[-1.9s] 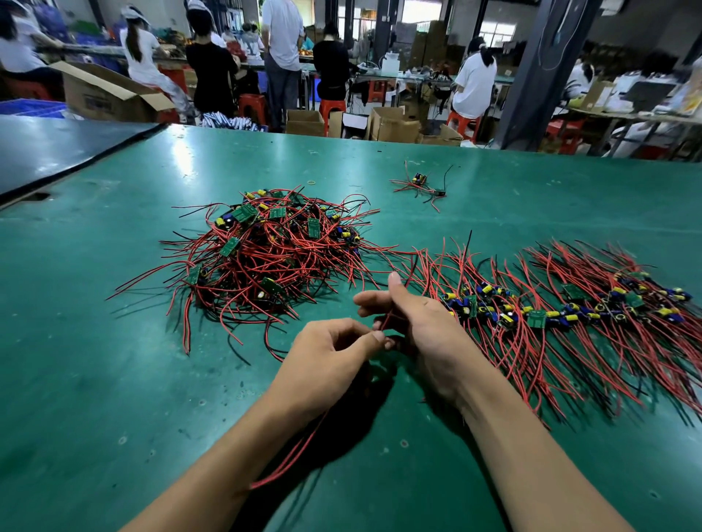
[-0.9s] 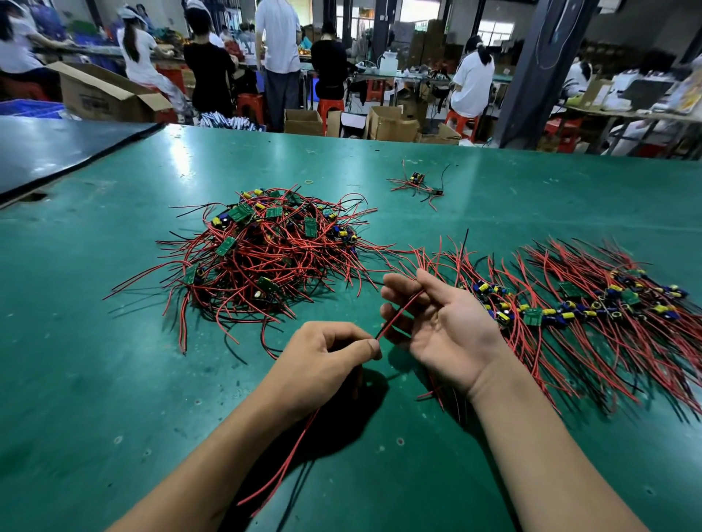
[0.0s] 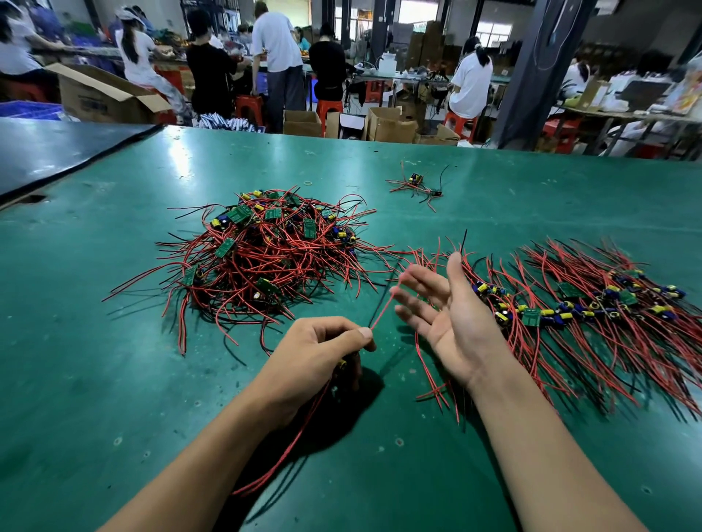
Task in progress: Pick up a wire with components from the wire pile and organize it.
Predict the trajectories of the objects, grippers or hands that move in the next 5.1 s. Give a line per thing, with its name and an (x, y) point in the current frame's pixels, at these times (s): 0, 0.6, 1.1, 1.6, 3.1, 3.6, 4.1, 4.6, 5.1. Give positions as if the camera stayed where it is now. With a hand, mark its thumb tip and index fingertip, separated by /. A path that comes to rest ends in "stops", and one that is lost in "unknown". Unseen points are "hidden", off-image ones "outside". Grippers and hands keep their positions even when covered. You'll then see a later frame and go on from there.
small circuit board with red and black wires: (343, 366) (325, 316) (350, 295) (354, 323) (363, 366) (353, 360) (361, 364) (349, 366) (351, 365)
left hand: (370, 331)/(373, 351) (317, 276)/(324, 284) (334, 302)/(352, 297) (360, 310)/(371, 319) (381, 344)/(372, 356) (368, 332)/(368, 350) (383, 338)/(380, 352) (377, 341)/(377, 356) (375, 330)/(377, 348)
right hand: (445, 257)/(403, 271) (310, 334)/(335, 347) (365, 289)/(369, 332) (355, 300)/(355, 312) (393, 274)/(371, 301) (361, 293)/(345, 318) (411, 264)/(391, 297) (403, 272)/(391, 294) (443, 254)/(405, 291)

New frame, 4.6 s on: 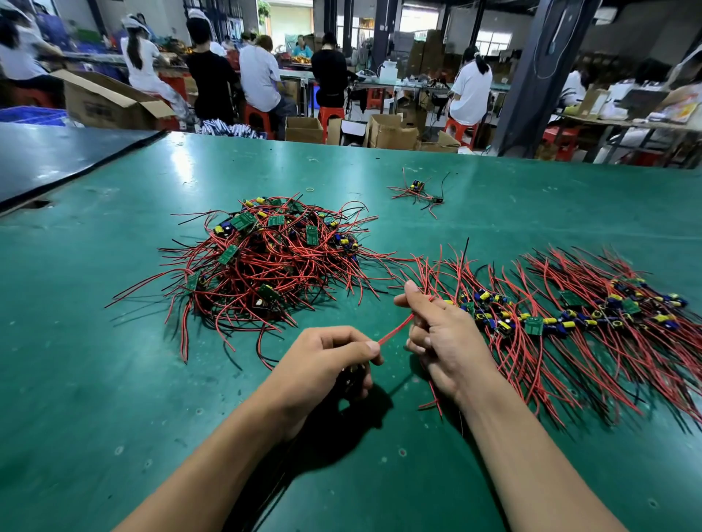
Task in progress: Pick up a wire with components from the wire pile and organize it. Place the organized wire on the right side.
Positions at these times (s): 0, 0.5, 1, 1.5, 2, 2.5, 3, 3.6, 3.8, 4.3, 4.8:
small circuit board with red and black wires: (353, 376) (355, 375) (406, 311) (424, 325) (424, 325) (424, 325) hidden hidden hidden hidden hidden
small circuit board with red and black wires: (313, 236) (313, 236) (313, 236) (313, 236) (318, 247) (397, 218) (360, 339) (367, 355) (372, 351) (360, 364) (359, 378)
left hand: (380, 350)/(380, 365) (378, 338)/(380, 357) (334, 295)/(363, 301) (324, 298)/(355, 318) (323, 299)/(353, 320) (334, 305)/(356, 320) (361, 320)/(363, 327) (384, 359)/(387, 350) (381, 354)/(379, 346) (370, 349)/(385, 356) (379, 358)/(382, 371)
right hand: (406, 280)/(394, 302) (446, 263)/(408, 299) (389, 308)/(396, 284) (338, 246)/(338, 244) (301, 251)/(319, 242) (400, 206)/(395, 212) (358, 301)/(349, 308) (347, 317)/(357, 343) (365, 311)/(362, 338) (348, 315)/(337, 348) (399, 287)/(380, 300)

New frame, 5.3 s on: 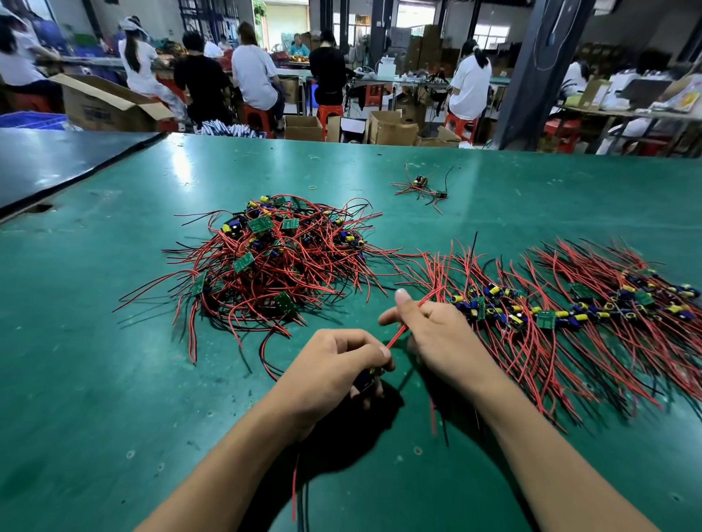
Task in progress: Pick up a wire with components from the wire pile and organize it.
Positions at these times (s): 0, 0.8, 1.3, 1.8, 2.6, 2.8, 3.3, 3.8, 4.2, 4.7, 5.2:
small circuit board with red and black wires: (370, 378) (376, 348) (352, 297) (371, 323) (377, 360) (374, 361) (368, 372) (387, 382) (381, 380) (382, 379) (382, 388)
left hand: (389, 353)/(394, 372) (376, 316)/(379, 325) (340, 285)/(343, 289) (371, 309)/(383, 313) (379, 348)/(384, 346) (384, 338)/(390, 347) (388, 351)/(401, 365) (397, 353)/(406, 375) (390, 347)/(401, 363) (397, 350)/(409, 364) (399, 355)/(408, 370)
right hand: (396, 289)/(381, 324) (408, 279)/(393, 291) (359, 309)/(360, 326) (379, 305)/(386, 324) (383, 296)/(359, 317) (377, 295)/(351, 314) (359, 325)/(350, 332) (404, 287)/(386, 312) (368, 303)/(354, 333) (397, 285)/(369, 314) (410, 280)/(388, 316)

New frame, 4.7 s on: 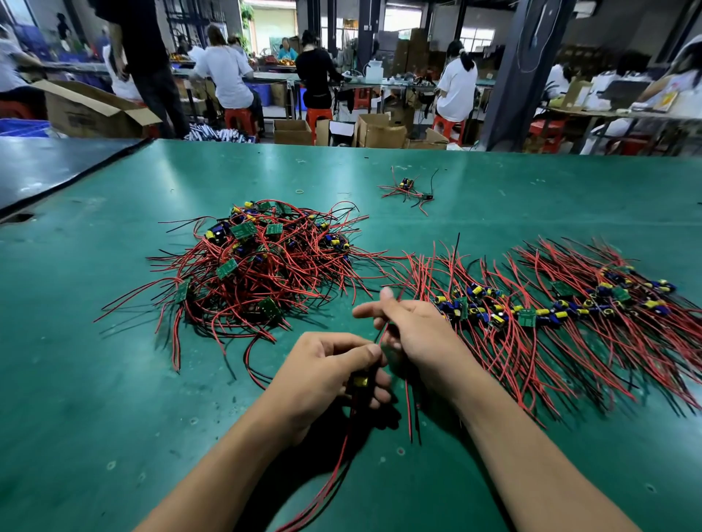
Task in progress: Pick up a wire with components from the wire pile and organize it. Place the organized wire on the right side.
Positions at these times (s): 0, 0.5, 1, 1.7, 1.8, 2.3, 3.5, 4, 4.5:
small circuit board with red and black wires: (362, 381) (358, 390) (355, 383) (364, 388) (366, 388) (343, 368) (412, 323) (442, 321) (442, 321)
left hand: (379, 351)/(390, 365) (381, 356)/(389, 371) (377, 346)/(383, 370) (380, 352)/(385, 379) (383, 352)/(386, 381) (352, 317)/(373, 341) (331, 311)/(355, 330) (334, 309)/(355, 327) (333, 309)/(349, 321)
right hand: (378, 287)/(351, 317) (391, 281)/(369, 318) (364, 296)/(348, 325) (411, 275)/(409, 305) (407, 278)/(418, 307) (425, 253)/(376, 296) (380, 319)/(381, 320) (365, 287)/(359, 284) (344, 255)/(342, 237)

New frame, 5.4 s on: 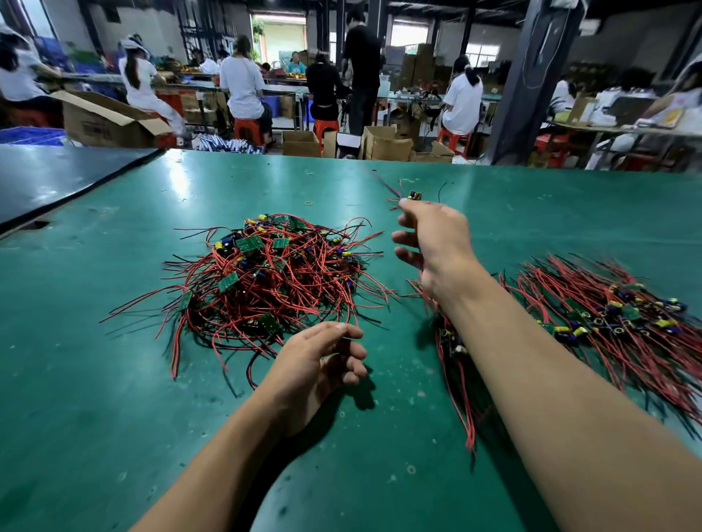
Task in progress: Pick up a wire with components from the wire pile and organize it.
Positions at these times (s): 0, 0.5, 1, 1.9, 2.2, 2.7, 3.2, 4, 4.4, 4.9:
small circuit board with red and black wires: (422, 227) (364, 362) (359, 380) (368, 387) (375, 395) (368, 392) (375, 399) (367, 398) (364, 390) (336, 332)
left hand: (346, 326)/(360, 334) (361, 333)/(366, 333) (379, 352)/(386, 367) (383, 358)/(380, 371) (390, 365)/(392, 381) (387, 359)/(383, 379) (402, 372)/(394, 393) (395, 370)/(388, 393) (386, 355)/(390, 373) (329, 301)/(343, 310)
right hand: (398, 204)/(402, 207) (347, 356)/(361, 341) (368, 327)/(350, 338) (377, 314)/(365, 334) (415, 294)/(389, 329) (374, 317)/(359, 349) (444, 291)/(414, 320) (423, 296)/(398, 330) (434, 285)/(390, 314) (338, 370)/(353, 347)

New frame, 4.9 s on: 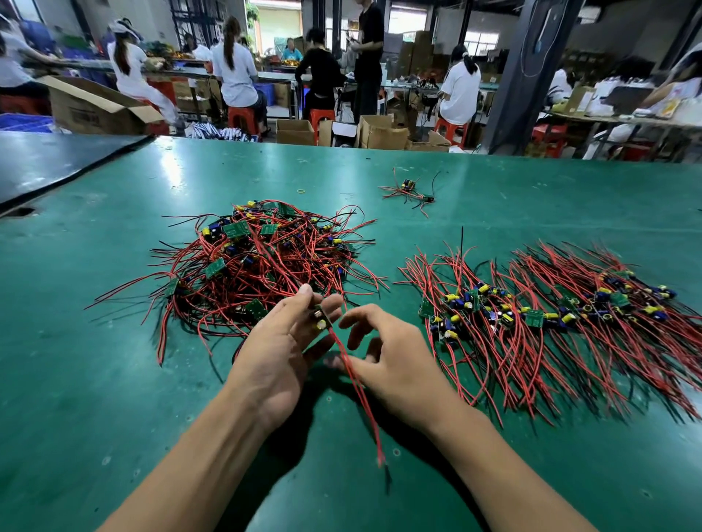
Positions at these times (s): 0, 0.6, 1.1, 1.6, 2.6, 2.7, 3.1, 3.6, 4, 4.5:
small circuit board with red and black wires: (319, 317) (375, 309) (375, 362) (356, 362) (354, 368) (342, 367) (344, 358) (348, 359) (345, 348) (381, 313)
left hand: (313, 286)/(328, 296) (353, 318)/(368, 318) (376, 361)/(382, 346) (364, 339)/(374, 347) (369, 347)/(373, 358) (362, 347)/(370, 358) (362, 344)/(368, 353) (366, 346)/(371, 358) (355, 329)/(365, 338) (333, 299)/(362, 313)
right hand: (322, 355)/(337, 333) (370, 304)/(398, 333) (359, 309)/(354, 326) (350, 313)/(336, 333) (424, 267)/(386, 284) (403, 273)/(369, 288) (398, 280)/(379, 285) (430, 267)/(401, 283) (430, 266)/(406, 292) (366, 318)/(372, 301)

